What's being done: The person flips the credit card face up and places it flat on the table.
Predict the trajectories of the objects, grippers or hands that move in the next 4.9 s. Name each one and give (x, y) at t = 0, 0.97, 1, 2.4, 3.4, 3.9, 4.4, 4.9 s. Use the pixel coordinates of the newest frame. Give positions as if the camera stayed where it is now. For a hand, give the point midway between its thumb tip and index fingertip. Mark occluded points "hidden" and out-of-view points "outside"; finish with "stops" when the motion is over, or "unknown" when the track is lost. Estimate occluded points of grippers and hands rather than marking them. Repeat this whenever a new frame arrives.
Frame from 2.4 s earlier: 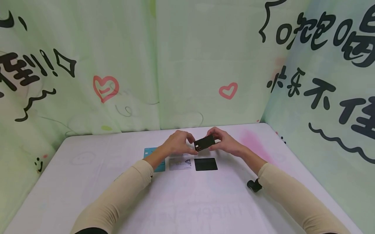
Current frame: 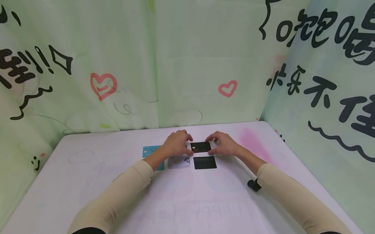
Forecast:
left hand: (198, 146) (203, 160) (203, 161) (202, 162) (202, 162) (202, 161) (203, 159) (204, 158)
right hand: (212, 147) (216, 159) (216, 160) (217, 162) (215, 161) (216, 161) (216, 158) (214, 158)

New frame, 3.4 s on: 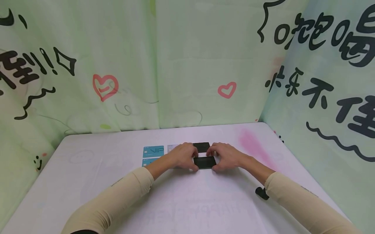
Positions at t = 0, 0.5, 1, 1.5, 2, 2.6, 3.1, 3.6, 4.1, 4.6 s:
black VIP credit card: (205, 162) (205, 162) (206, 159) (206, 158) (207, 157) (210, 155) (209, 151) (208, 148) (208, 148) (208, 151)
right hand: (215, 161) (216, 161) (216, 158) (213, 158) (212, 158) (213, 155) (214, 148) (215, 146) (214, 147) (215, 150)

